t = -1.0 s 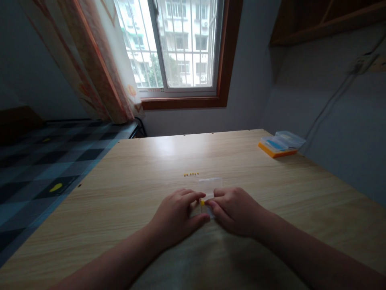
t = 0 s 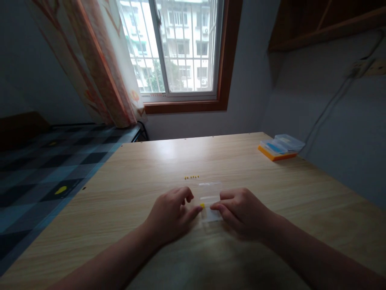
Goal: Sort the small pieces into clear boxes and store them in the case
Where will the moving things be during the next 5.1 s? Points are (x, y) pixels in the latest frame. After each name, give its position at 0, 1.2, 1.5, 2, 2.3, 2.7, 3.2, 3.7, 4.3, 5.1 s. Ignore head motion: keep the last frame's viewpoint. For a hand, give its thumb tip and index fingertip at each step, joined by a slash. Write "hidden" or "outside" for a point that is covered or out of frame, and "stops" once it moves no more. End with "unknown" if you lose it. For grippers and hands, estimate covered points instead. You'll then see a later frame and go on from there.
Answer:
small yellow piece: (185, 179) (185, 177) (180, 176) (191, 189) (198, 198) (213, 216) (213, 217) (213, 218) (212, 218) (209, 215)
left hand: (197, 204)/(191, 203) (183, 176)/(184, 178) (179, 178)/(180, 179) (203, 211)/(207, 217) (207, 212)/(212, 216) (200, 209)/(202, 206) (204, 223)/(204, 200) (207, 226)/(207, 201) stops
right hand: (219, 207)/(220, 219) (248, 163)/(235, 175) (250, 166)/(237, 178) (243, 182)/(231, 194) (234, 196)/(225, 208) (221, 211)/(222, 223) (218, 215)/(226, 228) (219, 214)/(222, 227) (219, 215)/(221, 226) (217, 214)/(228, 228)

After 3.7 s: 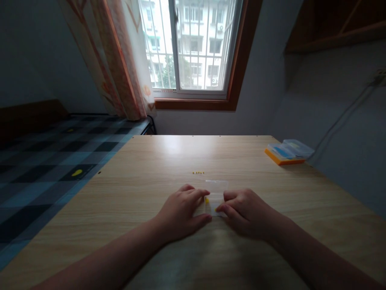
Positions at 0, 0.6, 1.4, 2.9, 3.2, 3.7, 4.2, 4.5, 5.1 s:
small yellow piece: (217, 210) (216, 210) (213, 207) (205, 207) (205, 206) (206, 205) hidden hidden hidden
right hand: (222, 208)/(224, 221) (222, 208)/(222, 220) (220, 207)/(229, 222) (214, 212)/(217, 224) stops

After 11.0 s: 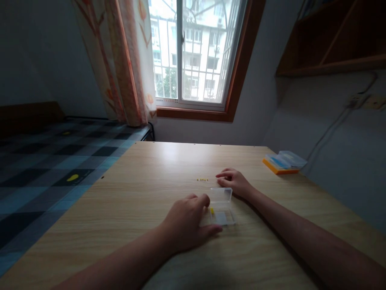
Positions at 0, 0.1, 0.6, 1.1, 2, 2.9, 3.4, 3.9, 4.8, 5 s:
small yellow piece: (207, 180) (207, 180) (207, 180) (205, 179) (243, 175) hidden hidden hidden hidden hidden
small yellow piece: (204, 180) (204, 180) (204, 180) (204, 180) (243, 175) hidden hidden hidden hidden hidden
left hand: (217, 227)/(208, 211) (213, 212)/(204, 210) (195, 184)/(192, 198) (199, 183)/(193, 198) (199, 187)/(192, 202) (205, 198)/(194, 210) (213, 220)/(216, 202) (214, 221)/(215, 207) stops
right hand: (218, 179)/(216, 178) (214, 178)/(211, 177) (207, 179)/(206, 179) (205, 180)/(204, 179) (243, 176)/(241, 177) (225, 210)/(231, 221) (228, 218)/(226, 227) (223, 214)/(220, 220) (225, 217)/(221, 224) (228, 219)/(229, 228)

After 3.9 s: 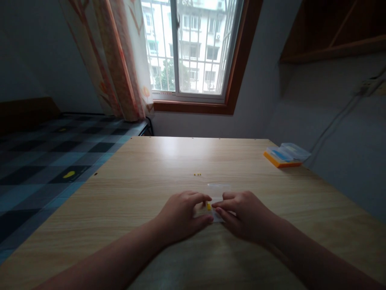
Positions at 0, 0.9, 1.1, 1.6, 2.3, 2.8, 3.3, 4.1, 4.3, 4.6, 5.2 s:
right hand: (219, 210)/(216, 217) (222, 213)/(218, 220) (225, 215)/(226, 225) (226, 212)/(224, 220) (218, 205)/(223, 217) (220, 207)/(226, 219) (217, 206)/(220, 218) (217, 206)/(220, 217) (218, 206)/(221, 217) (227, 207)/(236, 219) (222, 209)/(226, 221)

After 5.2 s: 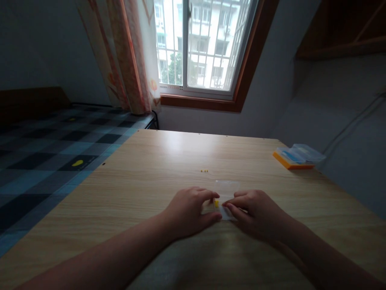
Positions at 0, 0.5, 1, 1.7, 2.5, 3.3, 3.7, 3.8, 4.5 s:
left hand: (218, 217)/(219, 201) (218, 218)/(219, 201) (218, 217)/(219, 201) (218, 216)/(219, 200) (195, 179)/(196, 181) (200, 168)/(201, 170) (203, 168)/(203, 169) stops
right hand: (230, 207)/(233, 220) (228, 207)/(229, 218) (228, 207)/(227, 216) (227, 206)/(228, 215) (262, 168)/(255, 178) (251, 165)/(242, 173) stops

